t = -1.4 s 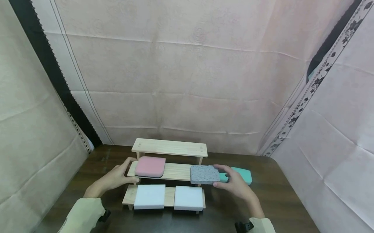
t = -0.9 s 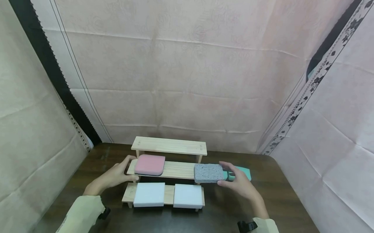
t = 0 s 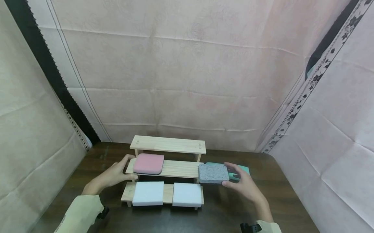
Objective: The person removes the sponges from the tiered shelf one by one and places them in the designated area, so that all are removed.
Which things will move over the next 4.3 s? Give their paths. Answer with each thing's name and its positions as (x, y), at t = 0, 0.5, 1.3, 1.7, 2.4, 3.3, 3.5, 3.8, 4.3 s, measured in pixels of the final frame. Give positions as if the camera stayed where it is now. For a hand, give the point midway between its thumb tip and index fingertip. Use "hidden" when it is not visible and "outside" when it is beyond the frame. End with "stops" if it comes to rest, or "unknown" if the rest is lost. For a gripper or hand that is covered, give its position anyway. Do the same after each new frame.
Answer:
gray speckled sponge: (214, 173) (217, 173) (241, 195) (241, 195) (241, 194) (240, 194) (239, 193) (234, 191) (225, 189)
right hand: (222, 172) (226, 170) (230, 175) (231, 179) (236, 184) (236, 190) (234, 190) (229, 190) (220, 190)

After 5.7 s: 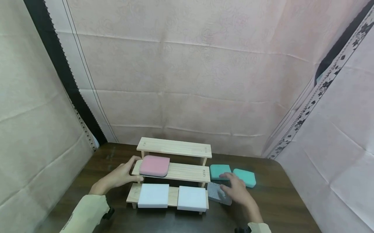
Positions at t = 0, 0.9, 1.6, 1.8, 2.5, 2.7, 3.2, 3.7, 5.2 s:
pink sponge: (155, 166) (155, 166) (155, 166) (155, 166) (155, 166) (155, 167) (163, 167) (172, 169) (209, 171)
right hand: (218, 181) (199, 170) (174, 166) (169, 166) (162, 166) (162, 165) (171, 166) (180, 167) (218, 171)

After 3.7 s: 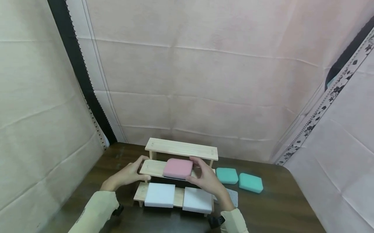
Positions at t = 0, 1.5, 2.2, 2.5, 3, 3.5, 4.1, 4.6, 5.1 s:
pink sponge: (178, 169) (214, 173) (228, 177) (234, 180) (252, 205) (254, 215) (254, 215) (255, 215) (259, 213)
right hand: (186, 167) (223, 174) (238, 177) (244, 182) (252, 187) (250, 198) (245, 201) (245, 203) (249, 200)

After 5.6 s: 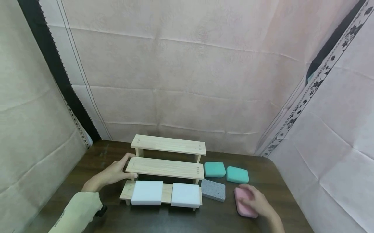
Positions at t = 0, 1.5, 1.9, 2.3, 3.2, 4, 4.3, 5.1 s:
white sponge: (185, 195) (185, 195) (185, 195) (185, 195) (186, 194) (186, 194) (188, 192) (201, 191)
right hand: (237, 191) (228, 174) (208, 173) (194, 180) (184, 194) (182, 195) (184, 194) (198, 193)

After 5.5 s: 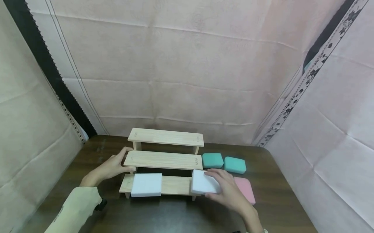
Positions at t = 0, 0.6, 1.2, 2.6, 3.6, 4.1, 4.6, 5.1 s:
white sponge: (206, 183) (216, 187) (218, 193) (214, 202) stops
right hand: (203, 184) (212, 188) (215, 194) (210, 202) (210, 200) (207, 194) (196, 189) (181, 187)

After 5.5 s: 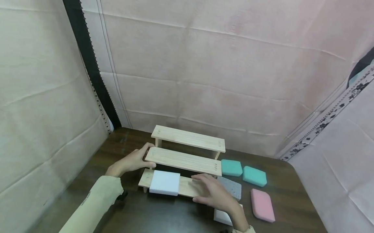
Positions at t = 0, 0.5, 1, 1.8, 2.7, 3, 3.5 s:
white sponge: (165, 183) (165, 183) (164, 183) (168, 184) (185, 186) (188, 186) (196, 188)
right hand: (190, 187) (181, 186) (172, 185) (173, 185) (190, 186) (193, 187) (202, 188)

